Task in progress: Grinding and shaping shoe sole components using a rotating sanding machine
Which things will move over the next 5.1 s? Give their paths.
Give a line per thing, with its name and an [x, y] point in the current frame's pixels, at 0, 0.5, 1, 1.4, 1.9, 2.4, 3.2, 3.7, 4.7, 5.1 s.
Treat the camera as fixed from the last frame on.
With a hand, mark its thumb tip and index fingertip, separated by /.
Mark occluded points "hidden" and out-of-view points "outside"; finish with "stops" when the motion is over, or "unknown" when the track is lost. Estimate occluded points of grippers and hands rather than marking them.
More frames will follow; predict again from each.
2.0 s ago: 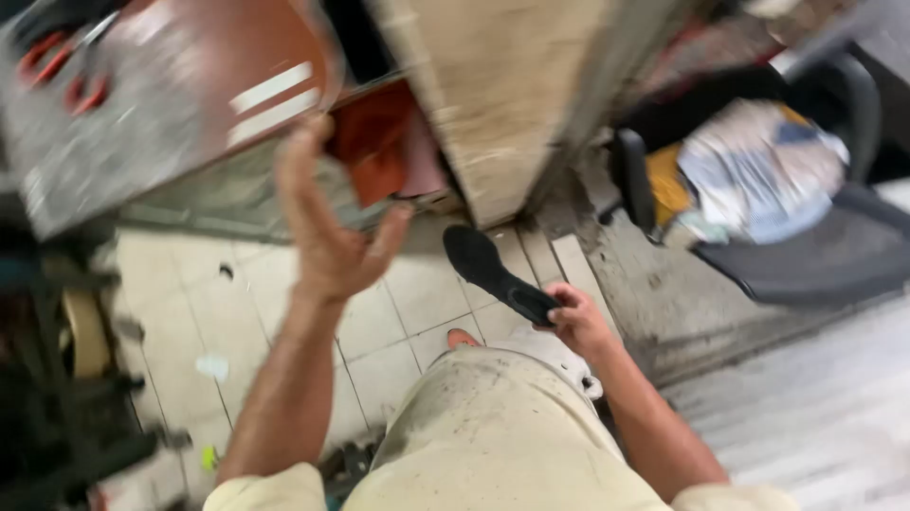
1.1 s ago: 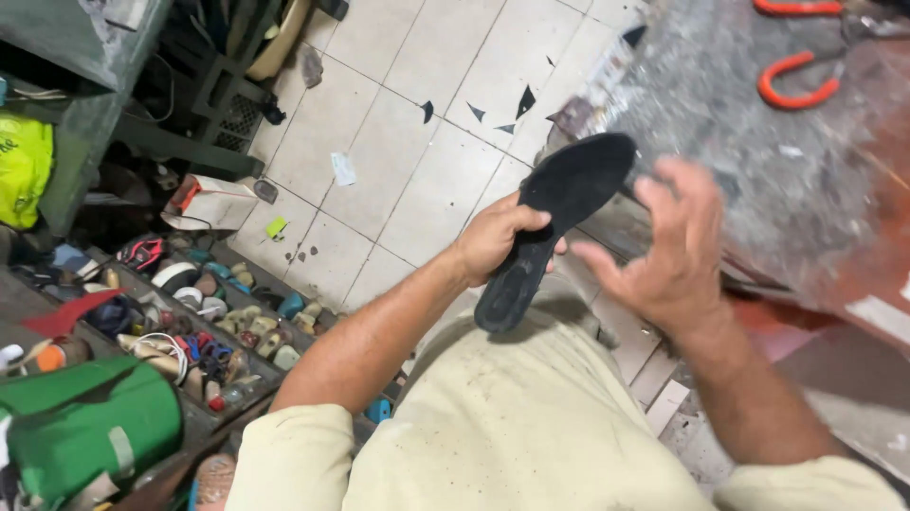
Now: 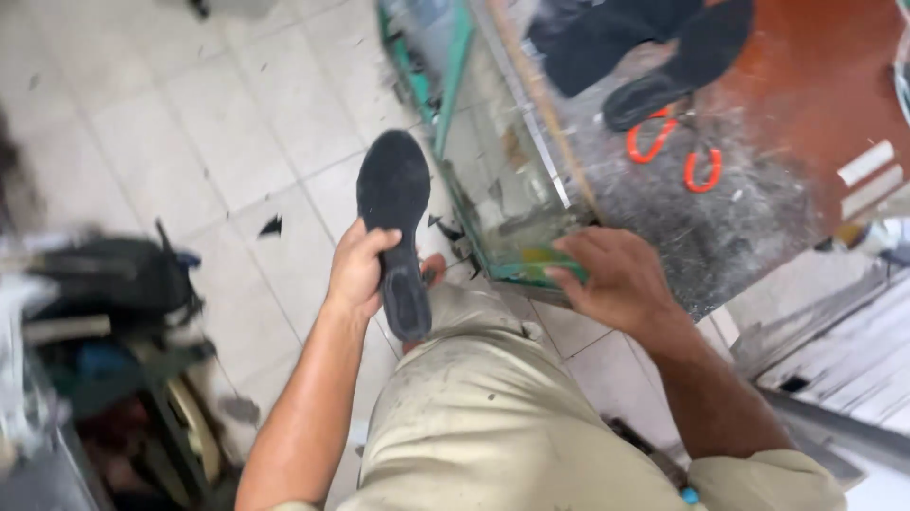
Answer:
black shoe sole: [395, 227] [736, 136] [780, 130] [780, 130] [780, 130] [780, 130] [780, 130] [780, 130] hidden hidden
black shoe sole: [687, 68] [687, 68] [687, 68] [697, 47] outside outside outside outside hidden hidden
black leather insole piece: [609, 38] [609, 38] [614, 42] [611, 48] [630, 9] outside outside outside [229, 39] [138, 299]
black leather insole piece: [557, 23] [557, 23] [557, 23] [557, 23] [557, 23] [567, 18] [578, 0] outside [299, 59] [182, 291]
left hand: [397, 238]/[392, 222] [592, 125]/[606, 83] outside outside outside outside outside outside outside [90, 342]/[52, 340]
right hand: [554, 272]/[553, 246] [703, 187]/[753, 156] [654, 80]/[686, 89] [649, 67]/[688, 71] [646, 11]/outside outside/[685, 1] outside outside outside [105, 281]/[109, 271]

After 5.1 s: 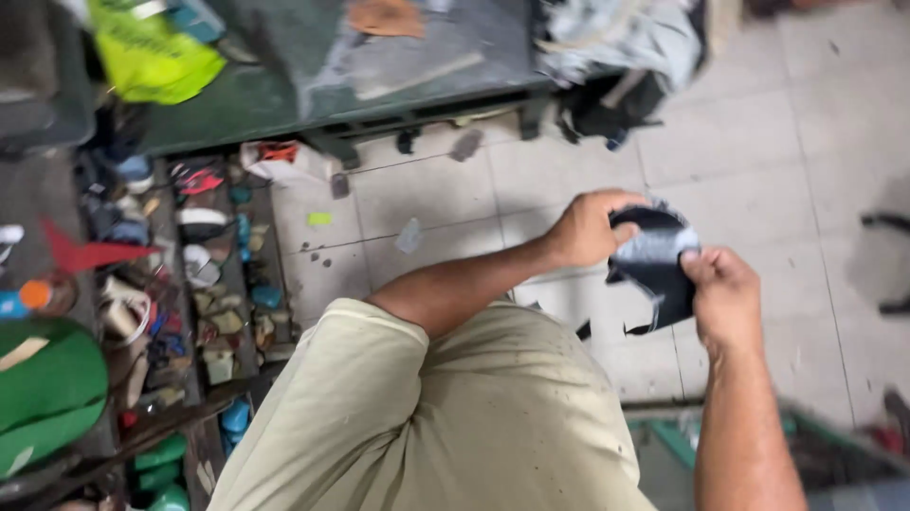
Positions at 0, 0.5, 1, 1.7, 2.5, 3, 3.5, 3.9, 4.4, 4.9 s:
black leather insole piece: [655, 267] [484, 154] [386, 59] [352, 47] [352, 47] [352, 47] [382, 47] [387, 46] [356, 54] [325, 146]
black leather insole piece: [654, 312] [470, 181] [396, 83] [381, 49] stops
orange leather backing piece: [385, 17] [385, 17] [385, 17] [385, 17] [385, 17] [385, 17] [385, 17] [385, 17] [385, 17] outside
left hand: [633, 227]/[647, 202] [470, 124]/[472, 80] [300, 95]/[274, 73] [135, 26]/[121, 6] outside outside [271, 111]/[272, 98] [316, 90]/[320, 85] [362, 67]/[360, 70] [335, 153]/[333, 156]
right hand: [686, 257]/[701, 276] [494, 169]/[497, 162] [400, 61]/[411, 29] outside [293, 29]/[296, 12] [335, 142]/[345, 128] [405, 72]/[418, 61] [407, 55]/[413, 59] [390, 49]/[396, 54] [381, 11]/outside

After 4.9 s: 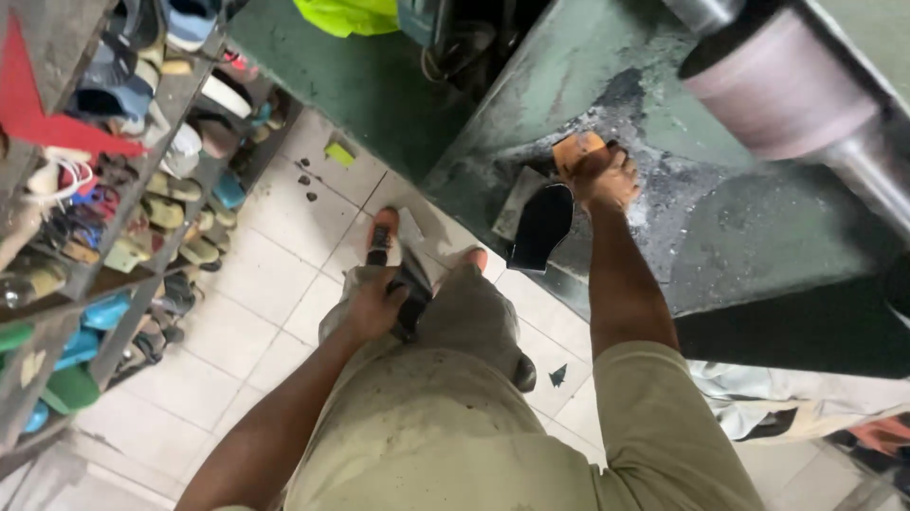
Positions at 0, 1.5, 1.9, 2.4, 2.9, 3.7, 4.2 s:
black leather insole piece: [404, 288] [572, 335] [589, 352] [664, 356] [648, 326] [640, 196] [646, 175]
orange leather backing piece: [577, 153] [637, 329] [669, 312] [705, 279] [674, 257] [732, 153] hidden
left hand: [406, 287]/[402, 274] [532, 351]/[534, 286] [595, 325]/[602, 323] [667, 320]/[665, 311] [639, 278]/[631, 263] [646, 174]/[665, 139] [636, 142]/[660, 99]
right hand: [570, 174]/[615, 154] [568, 335]/[589, 336] [599, 359]/[621, 352] [631, 393]/[658, 375] [660, 375]/[665, 348] [652, 215]/[672, 207] [648, 186]/[678, 169]

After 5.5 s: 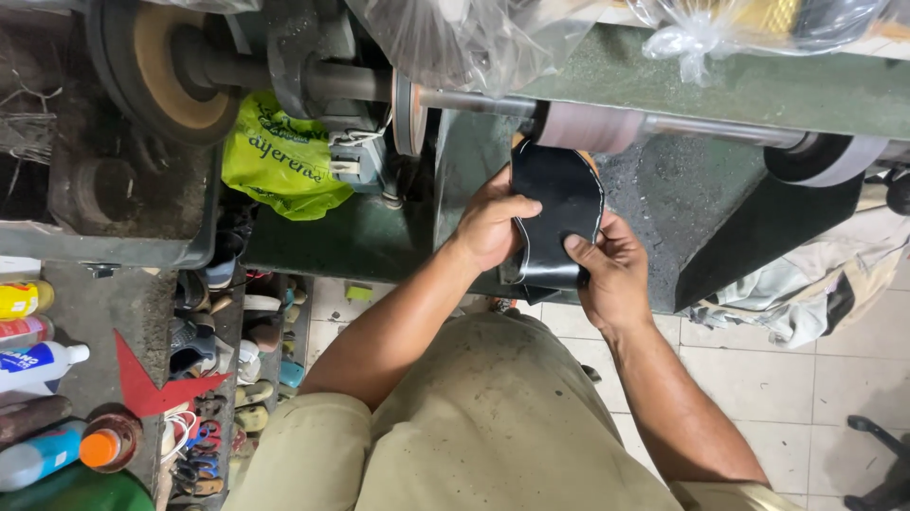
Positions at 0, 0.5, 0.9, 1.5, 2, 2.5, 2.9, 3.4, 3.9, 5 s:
black leather insole piece: [556, 213] [569, 200] [565, 215] [558, 222] [575, 210] [573, 202] [550, 223] [553, 210] [545, 188] [555, 209]
orange leather backing piece: [587, 160] [595, 161] [601, 161] [597, 162] [584, 160] [571, 158] [562, 157] [594, 157] hidden hidden
left hand: [540, 210]/[542, 165] [560, 205]/[563, 155] [556, 219]/[557, 163] [549, 218]/[548, 154] [574, 224]/[577, 170] [575, 207]/[573, 167] [542, 257]/[536, 231] [548, 226]/[545, 204] [549, 185]/[543, 173] [552, 227]/[546, 208]
right hand: [564, 236]/[578, 213] [578, 211]/[591, 195] [571, 233]/[586, 212] [564, 235]/[580, 215] [589, 209]/[601, 197] [581, 200]/[594, 187] [560, 251]/[572, 224] [646, 191]/[575, 156] [633, 164]/[565, 120] [665, 187]/[582, 148]

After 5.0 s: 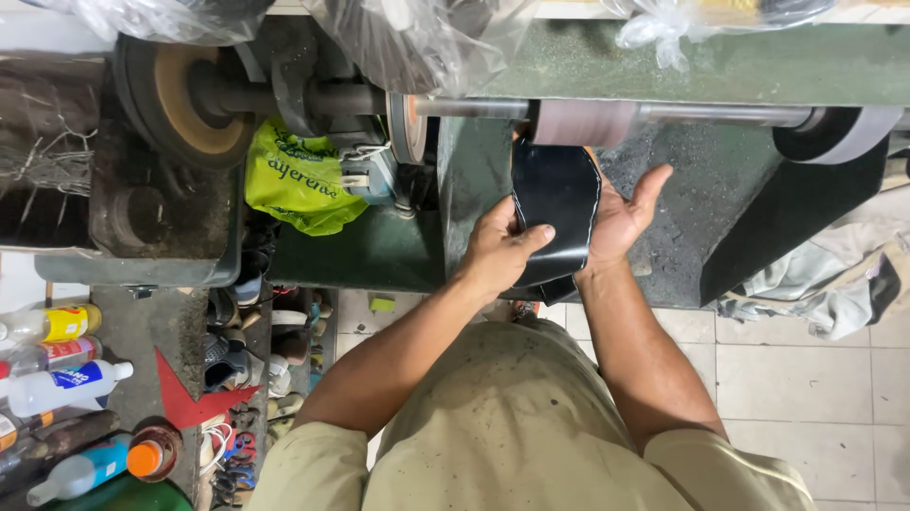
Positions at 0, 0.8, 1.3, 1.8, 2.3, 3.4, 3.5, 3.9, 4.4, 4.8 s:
black leather insole piece: [555, 210] [563, 207] [571, 197] [554, 211] [570, 204] [578, 204] [579, 203] [586, 214] [549, 196] [561, 217]
left hand: [554, 228]/[548, 209] [564, 213]/[556, 198] [569, 196]/[561, 183] [554, 216]/[541, 193] [562, 219]/[569, 162] [575, 214]/[579, 159] [581, 203]/[583, 158] [575, 248]/[575, 178] [549, 189]/[554, 156] [556, 232]/[563, 185]
right hand: [660, 180]/[573, 147] [650, 171]/[574, 140] [647, 172]/[581, 142] [561, 217]/[562, 191] [576, 201]/[582, 190] [589, 195]/[593, 187] [589, 187]/[593, 180] [589, 232]/[598, 217] [553, 200]/[559, 181] [566, 252]/[573, 234]

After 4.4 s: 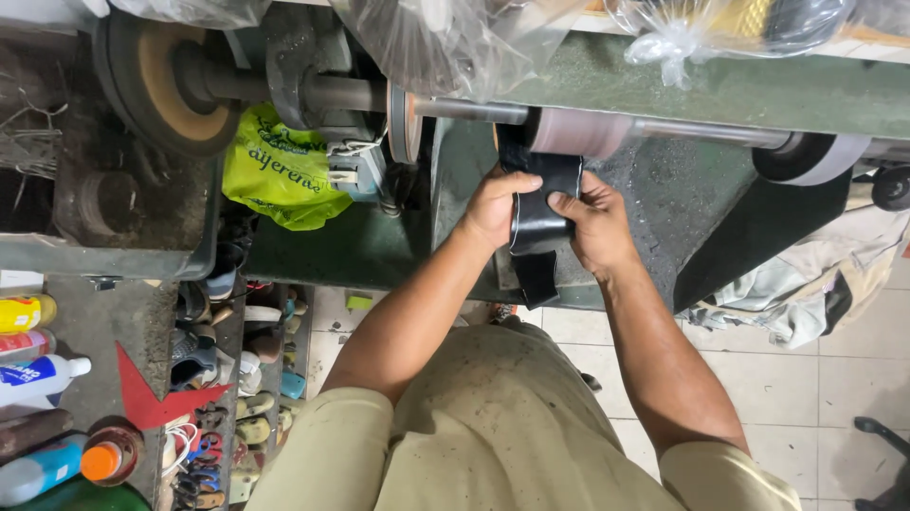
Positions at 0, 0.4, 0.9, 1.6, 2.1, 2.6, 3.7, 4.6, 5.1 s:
black leather insole piece: [542, 196] [554, 217] [569, 212] [569, 226] [538, 208] [526, 187] [520, 249] [548, 212] [549, 212]
orange leather backing piece: hidden [516, 149] [528, 157] [535, 164] [505, 141] hidden [536, 185] [519, 147] [504, 150]
left hand: [541, 189]/[548, 157] [549, 232]/[557, 186] [557, 218]/[564, 158] [572, 242]/[558, 181] [535, 209]/[511, 163] [536, 182]/[503, 135] [518, 259]/[502, 205] [557, 215]/[533, 171] [548, 194]/[537, 166]
right hand: [546, 200]/[552, 182] [556, 252]/[564, 234] [570, 234]/[577, 216] [564, 258]/[573, 241] [572, 228]/[558, 169] [541, 182]/[537, 153] [531, 227]/[541, 219] [566, 184]/[567, 158] [564, 191]/[573, 170]

